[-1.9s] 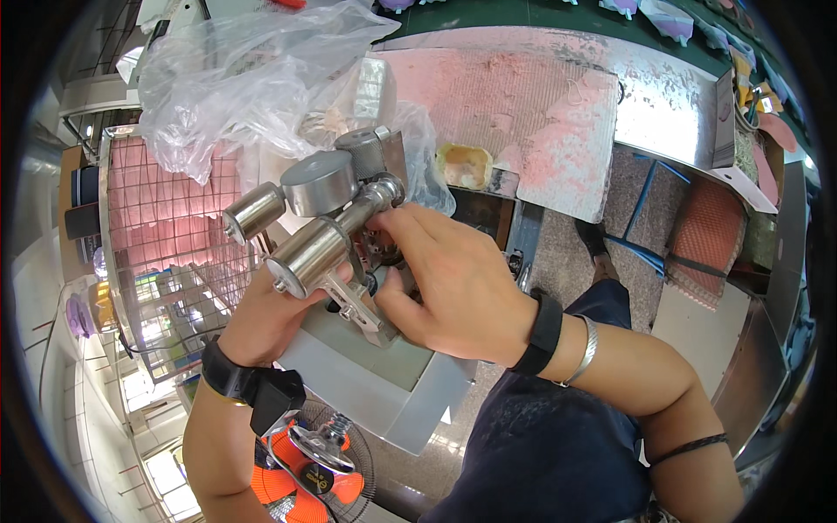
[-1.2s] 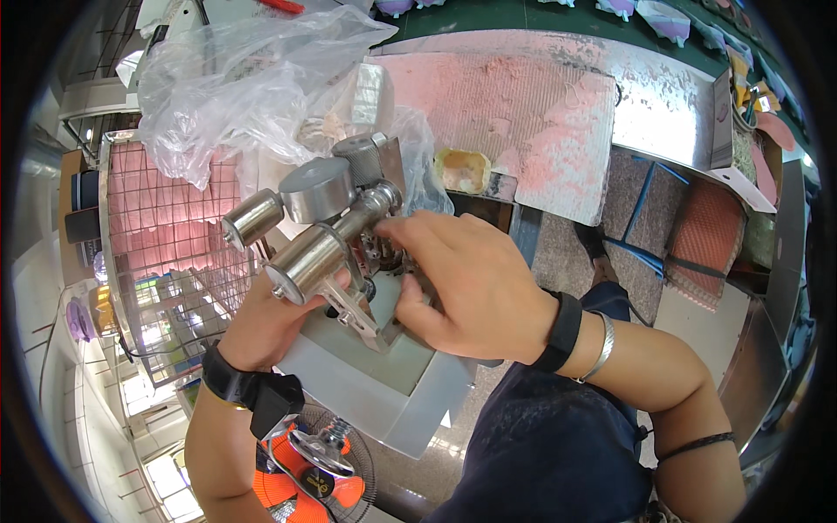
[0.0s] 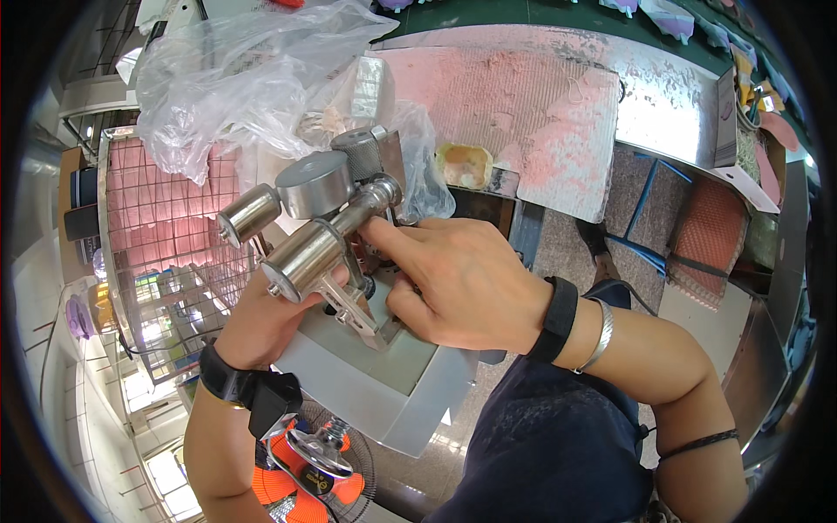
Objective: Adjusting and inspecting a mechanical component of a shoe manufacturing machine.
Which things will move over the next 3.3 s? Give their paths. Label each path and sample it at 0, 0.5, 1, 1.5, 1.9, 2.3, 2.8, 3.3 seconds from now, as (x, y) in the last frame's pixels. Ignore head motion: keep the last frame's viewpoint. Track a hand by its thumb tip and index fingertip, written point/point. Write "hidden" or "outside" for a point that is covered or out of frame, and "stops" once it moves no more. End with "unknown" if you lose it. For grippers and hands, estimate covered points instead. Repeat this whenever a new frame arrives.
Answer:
right hand: (406, 282)/(386, 240) (412, 303)/(397, 272) (411, 281)/(381, 231) (410, 283)/(381, 231) (407, 262)/(386, 232) (393, 275)/(394, 257) (411, 244)/(407, 233) (402, 250)/(392, 233)

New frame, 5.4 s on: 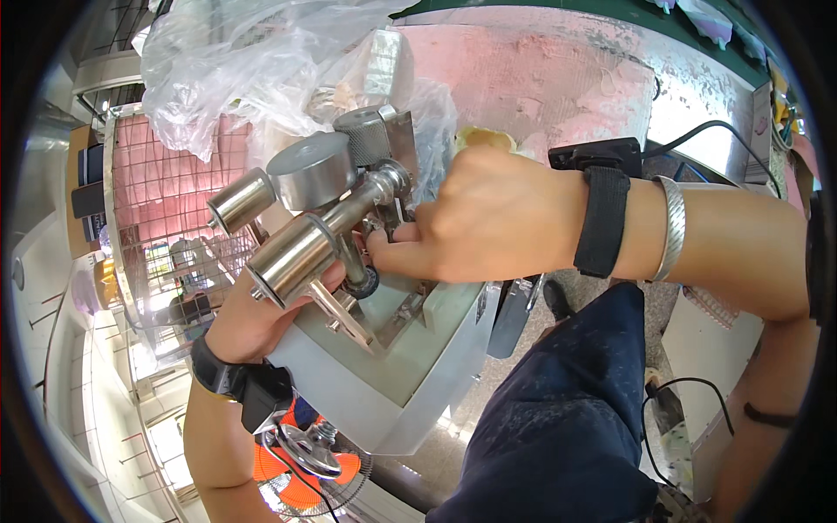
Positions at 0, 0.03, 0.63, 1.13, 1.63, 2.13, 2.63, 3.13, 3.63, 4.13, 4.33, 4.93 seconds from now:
small metal cylindrical post: hidden hidden (420, 232) (420, 232) (420, 232) (420, 232) (420, 232) (419, 236) (422, 233) (444, 212) (485, 221) (491, 239)
left hand: (315, 290)/(313, 218) (313, 289)/(311, 217) (315, 286)/(317, 217) (322, 293)/(319, 218) (342, 277)/(340, 216) (339, 300)/(328, 224) (351, 321)/(349, 252) (352, 349)/(349, 245) (354, 330)/(348, 233) (351, 328)/(345, 232) (353, 323)/(350, 236) (356, 321)/(356, 235)
right hand: (443, 240)/(405, 233) (446, 239)/(412, 231) (461, 247)/(448, 237) (433, 263)/(393, 219) (490, 243)/(446, 197) (502, 227)/(442, 215) (483, 230)/(442, 213) (412, 228)/(437, 227) (426, 216)/(439, 224) (477, 211)/(477, 207) (473, 231)/(437, 209) (478, 244)/(442, 222)

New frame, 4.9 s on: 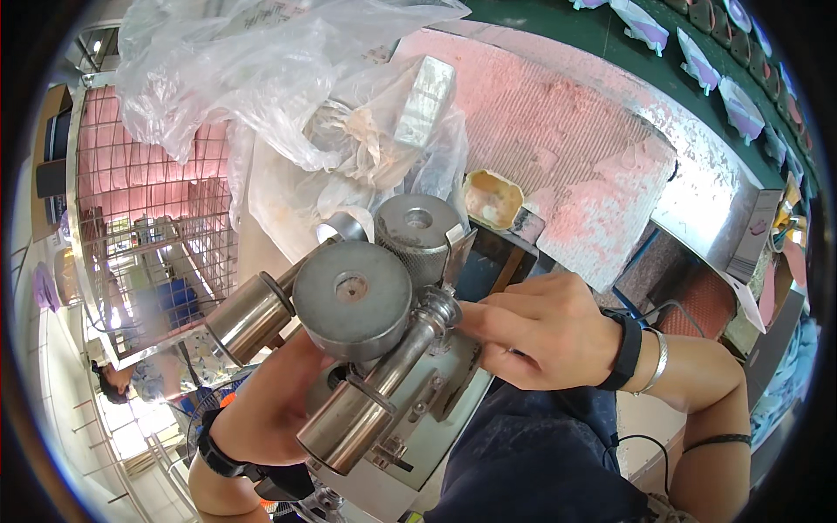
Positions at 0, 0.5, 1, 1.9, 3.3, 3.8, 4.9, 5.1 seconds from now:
left hand: (376, 420)/(371, 324) (379, 433)/(368, 313) (377, 434)/(363, 321) (380, 398)/(388, 319) (374, 418)/(368, 324) (377, 421)/(380, 317) (320, 441)/(320, 372) (346, 522)/(330, 475)
right hand: (492, 340)/(465, 322) (492, 339)/(459, 322) (497, 336)/(467, 311) (514, 336)/(455, 318) (467, 357)/(443, 324) (523, 384)/(499, 356) (498, 330)/(447, 329) (493, 340)/(461, 334)

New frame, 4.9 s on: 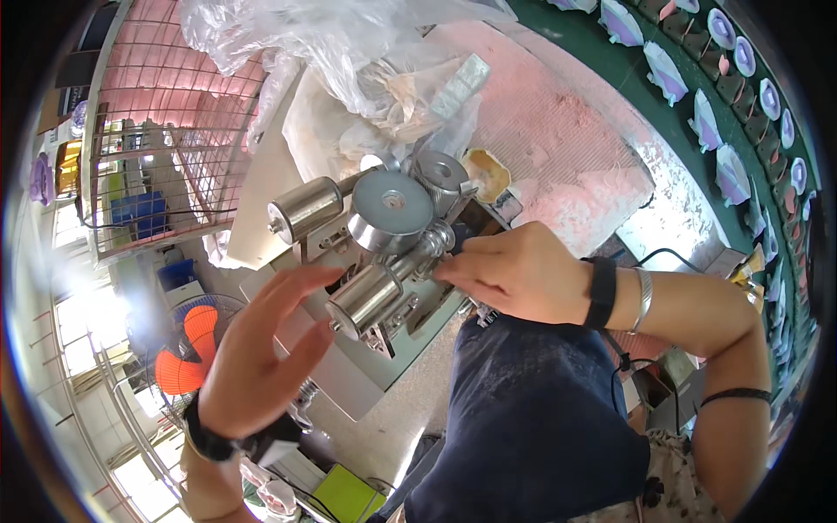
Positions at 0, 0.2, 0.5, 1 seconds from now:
left hand: (316, 333)/(328, 274) (324, 412)/(317, 366) (296, 494)/(294, 453) (265, 471)/(266, 438)
right hand: (471, 272)/(434, 261) (464, 282)/(440, 272) (447, 287)/(431, 270) (439, 284)/(434, 269)

